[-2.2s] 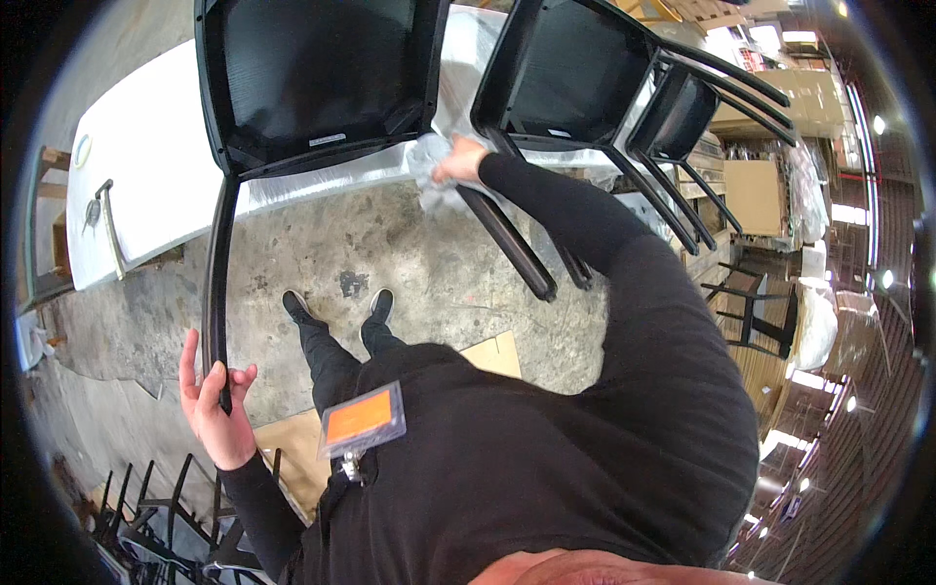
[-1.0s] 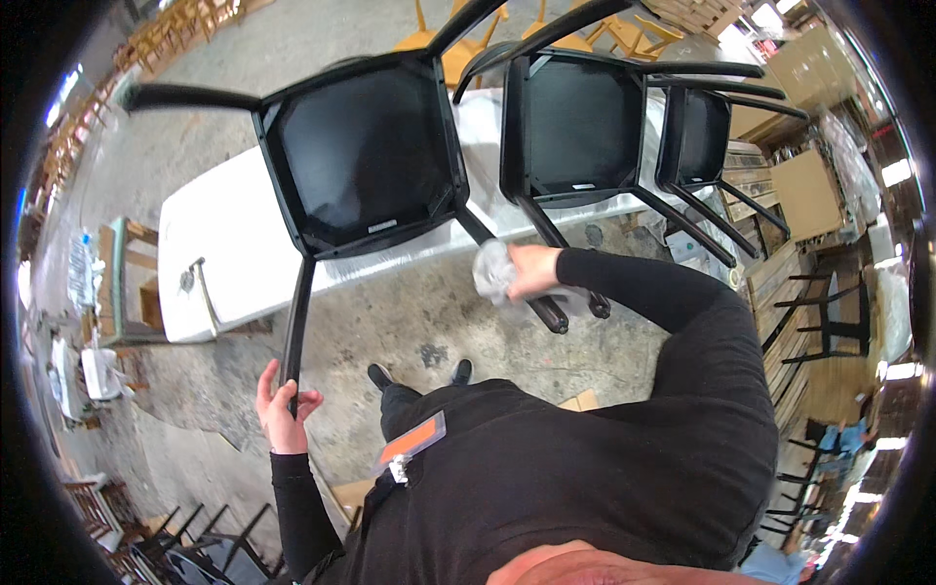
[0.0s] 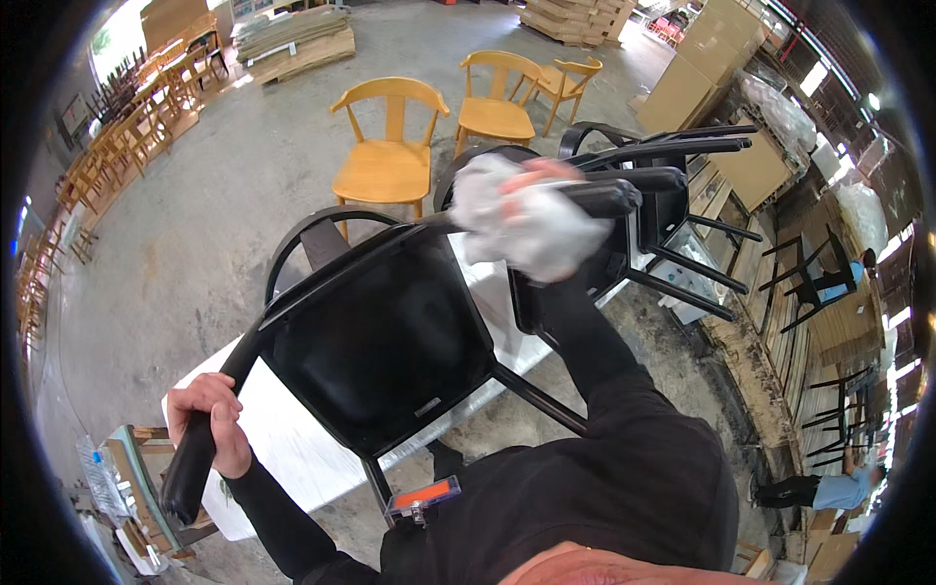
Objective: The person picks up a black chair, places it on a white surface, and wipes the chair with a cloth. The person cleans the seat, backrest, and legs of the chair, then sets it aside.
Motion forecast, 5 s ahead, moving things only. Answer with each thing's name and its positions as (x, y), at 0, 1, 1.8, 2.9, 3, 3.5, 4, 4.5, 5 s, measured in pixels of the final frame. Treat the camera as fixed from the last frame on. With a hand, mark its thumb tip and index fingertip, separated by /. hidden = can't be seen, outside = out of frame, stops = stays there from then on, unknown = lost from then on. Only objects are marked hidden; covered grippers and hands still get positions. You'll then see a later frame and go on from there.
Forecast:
grey cloth: (519, 219) (439, 241) (255, 371) (324, 254) (370, 222) (332, 285) (311, 299) (264, 317) (261, 310)
black chair: (380, 336) (381, 312) (330, 387) (277, 411) (251, 424) (311, 347) (329, 329) (295, 322) (260, 324)
left hand: (221, 402)/(212, 408) (217, 421)/(203, 418) (222, 578)/(90, 401) (164, 507)/(158, 396) (185, 499)/(191, 437) (169, 509)/(178, 474) (171, 515)/(181, 487) (175, 519)/(181, 486) (179, 519)/(188, 492)
right hand: (531, 180)/(517, 181) (433, 211)/(428, 211) (250, 387)/(234, 365) (337, 253)/(328, 233) (362, 250)/(376, 229) (342, 282)/(338, 273) (321, 298)/(317, 290) (249, 326)/(249, 315) (276, 314)/(264, 299)

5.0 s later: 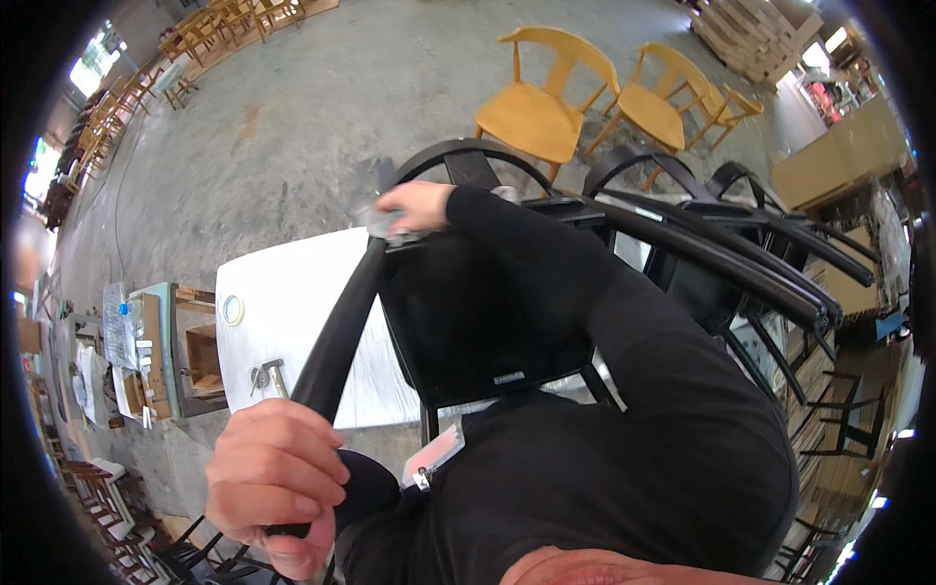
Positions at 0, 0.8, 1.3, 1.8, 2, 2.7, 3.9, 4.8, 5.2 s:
grey cloth: (383, 222) (414, 223) (469, 222) (591, 196) (610, 299) (594, 292) (593, 208) (571, 320) (594, 211)
black chair: (486, 310) (544, 296) (559, 296) (554, 305) (550, 305) (552, 310) (511, 309) (520, 304) (510, 297)
left hand: (305, 560)/(305, 505) (270, 545)/(279, 500) (228, 521)/(253, 487) (186, 498)/(224, 466) (177, 486)/(219, 462) (175, 484)/(218, 453) (142, 431)/(174, 432) (137, 417)/(167, 423) (126, 411)/(154, 411)
right hand: (401, 234)/(389, 212) (432, 233)/(431, 227) (441, 264)/(441, 242) (611, 230)/(598, 225) (598, 295)/(586, 304) (589, 289)/(580, 295) (587, 223)/(577, 222) (569, 320)/(571, 313) (591, 226)/(576, 228)

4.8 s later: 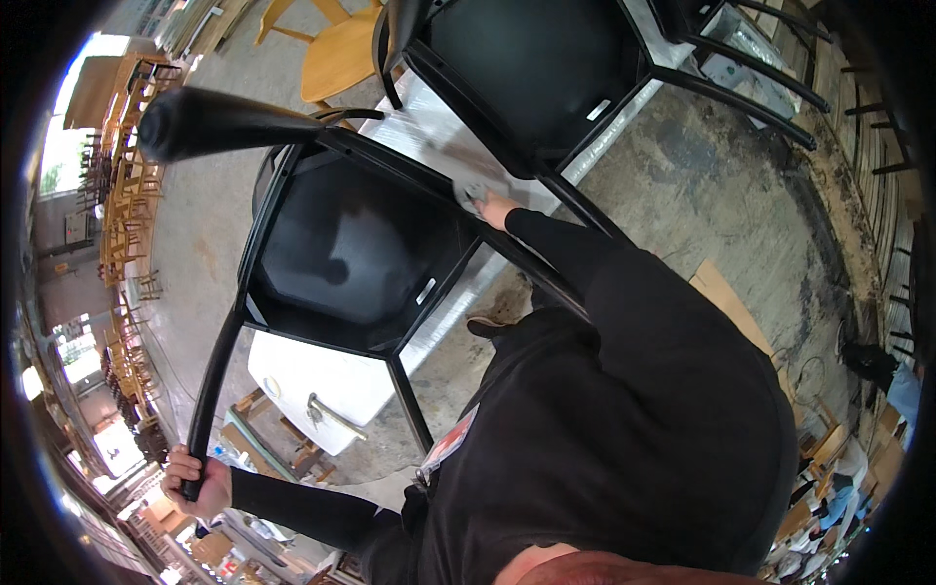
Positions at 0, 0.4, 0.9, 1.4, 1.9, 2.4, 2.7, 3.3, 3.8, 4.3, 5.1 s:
grey cloth: (468, 190) (356, 111) (412, 194) (486, 238) (453, 290) (422, 339) (283, 348) (305, 303) (301, 331) (319, 332) (429, 225)
black chair: (355, 246) (347, 247) (339, 271) (356, 292) (351, 298) (320, 339) (333, 395) (344, 407) (318, 373) (314, 325) (333, 294)
left hand: (170, 490)/(181, 486) (170, 492)/(178, 485) (185, 452)/(182, 429) (456, 479)/(447, 461) (462, 474)/(445, 451) (456, 462)/(447, 450) (447, 459)/(443, 449) (449, 459)/(445, 433) (451, 465)/(444, 445) stops
right hand: (459, 195)/(468, 183) (357, 129)/(367, 133) (416, 209)/(431, 192) (486, 230)/(485, 224) (458, 256)/(458, 257) (394, 315)/(395, 318) (282, 343)/(277, 338) (285, 309)/(279, 294) (301, 321)/(294, 329) (315, 322)/(308, 332) (450, 257)/(442, 239)

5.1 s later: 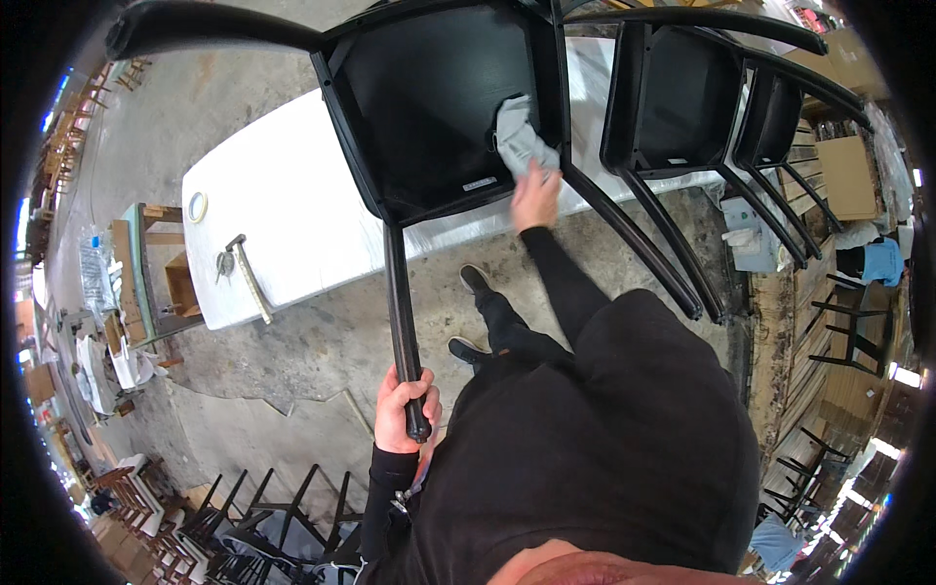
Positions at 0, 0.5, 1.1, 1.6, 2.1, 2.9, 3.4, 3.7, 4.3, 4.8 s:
grey cloth: (521, 139) (523, 164) (577, 63) (488, 11) (392, 53) (381, 82) (395, 98) (490, 70) (447, 64) (434, 86)
black chair: (439, 105) (451, 105) (442, 94) (439, 108) (452, 96) (480, 21) (484, 23) (467, 14) (489, 37) (481, 18)
left hand: (421, 389)/(416, 362) (413, 385)/(414, 348) (416, 386)/(414, 361) (415, 388)/(417, 368) (416, 355)/(390, 336) unknown
right hand: (514, 178)/(523, 157) (510, 191)/(521, 170) (545, 84)/(570, 68) (407, 11)/outside (399, 81)/(400, 60) (371, 94)/(375, 83) (400, 99)/(399, 80) (476, 52)/(497, 47) (416, 66)/(426, 54) (386, 77)/(388, 65)

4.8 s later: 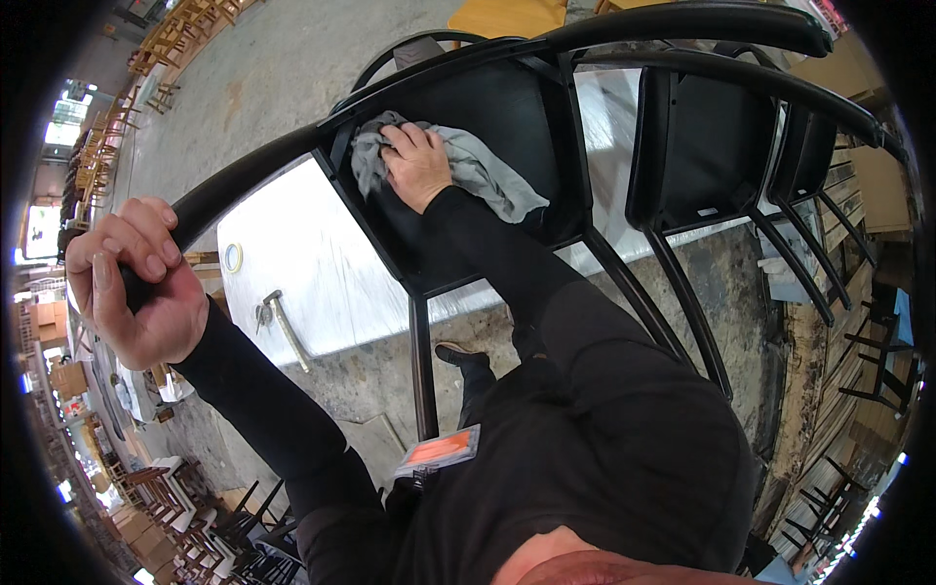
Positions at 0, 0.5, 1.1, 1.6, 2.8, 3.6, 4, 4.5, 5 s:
grey cloth: (446, 161) (439, 153) (450, 214) (395, 234) (450, 191) (458, 243) (454, 235) (476, 238) (479, 238)
black chair: (453, 168) (402, 177) (426, 157) (395, 180) (326, 274) (334, 278) (335, 270) (347, 270) (358, 280)
left hand: (102, 269)/(122, 254) (101, 270)/(121, 254) (101, 272)/(121, 263) (100, 276)/(124, 258) (102, 253)/(120, 250) (116, 235)/(127, 234) (109, 223)/(118, 226) (108, 223)/(122, 230) (98, 242)/(116, 245)
right hand: (396, 154)/(396, 142) (401, 145)/(401, 131) (399, 224)/(392, 203) (396, 229)/(389, 200) (448, 187)/(446, 167) (449, 276)/(440, 265) (444, 265)/(438, 256) (459, 263)/(461, 255) (455, 268)/(462, 262)

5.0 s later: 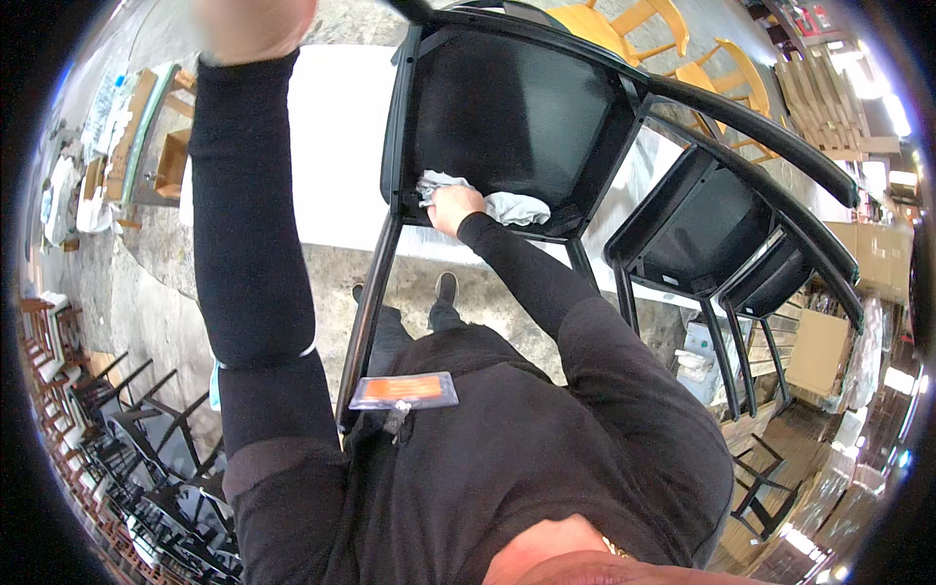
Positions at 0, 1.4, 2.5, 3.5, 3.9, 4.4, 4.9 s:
grey cloth: (475, 197) (550, 197) (481, 166) (568, 162) (588, 122) (581, 145) (565, 176)
black chair: (512, 129) (522, 133) (549, 117) (493, 132) stops
right hand: (440, 212)/(447, 210) (569, 200)/(575, 200) (497, 145)/(471, 131) (585, 204)/(601, 195) stops

